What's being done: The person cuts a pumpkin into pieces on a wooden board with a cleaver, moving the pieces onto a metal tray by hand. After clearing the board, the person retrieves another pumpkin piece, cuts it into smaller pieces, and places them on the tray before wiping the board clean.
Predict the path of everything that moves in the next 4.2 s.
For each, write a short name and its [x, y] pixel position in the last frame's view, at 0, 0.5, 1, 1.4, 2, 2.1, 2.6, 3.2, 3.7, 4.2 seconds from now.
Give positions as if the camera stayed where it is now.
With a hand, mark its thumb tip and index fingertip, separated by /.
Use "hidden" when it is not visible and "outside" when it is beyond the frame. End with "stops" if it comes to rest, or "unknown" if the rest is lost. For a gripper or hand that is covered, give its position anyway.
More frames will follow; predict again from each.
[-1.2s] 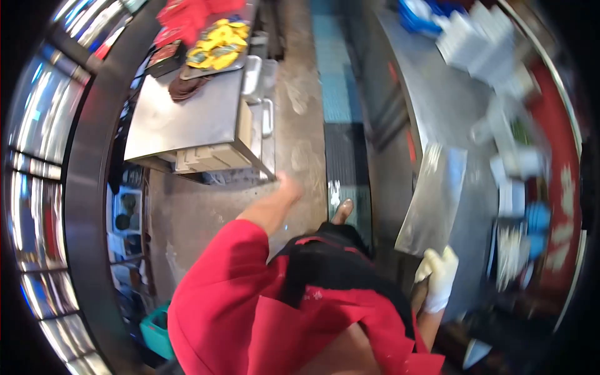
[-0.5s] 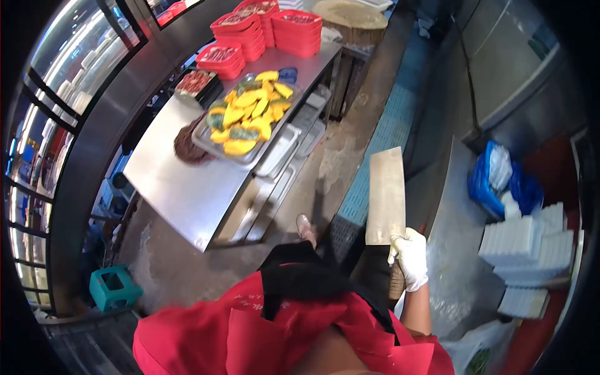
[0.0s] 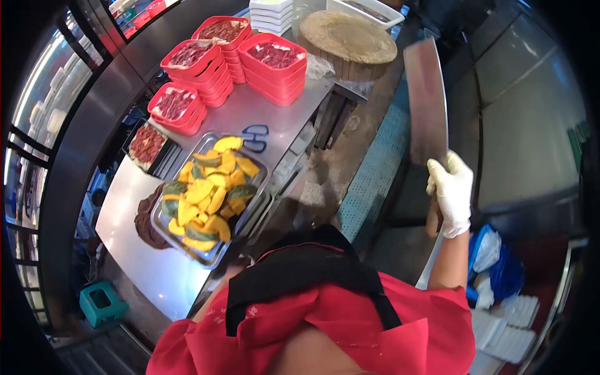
wooden-handled steel cleaver: [427, 111] [338, 14] [278, 30] [277, 37] [276, 48] stops
crumpled pale wiping cloth: [319, 67] [319, 67] [319, 67] [319, 67] [344, 15] [338, 19] [403, 100] [359, 50] [330, 80] [327, 38]
left hand: [253, 256]/[253, 254] [328, 157]/[317, 156] [327, 174]/[314, 176] [325, 183]/[312, 185] [325, 193]/[312, 194] [331, 197]/[318, 199] [319, 174]/[307, 172] [327, 195]/[314, 194] [315, 190]/[302, 189] [320, 180]/[306, 179]
right hand: [431, 163]/[431, 152] [365, 22]/[360, 21] [294, 23]/[293, 24] [283, 51]/[280, 49] [333, 0]/outside [331, 8]/[333, 4] [392, 90]/[393, 91] [354, 52]/[359, 53] [335, 82]/[325, 75] [324, 31]/[321, 33]

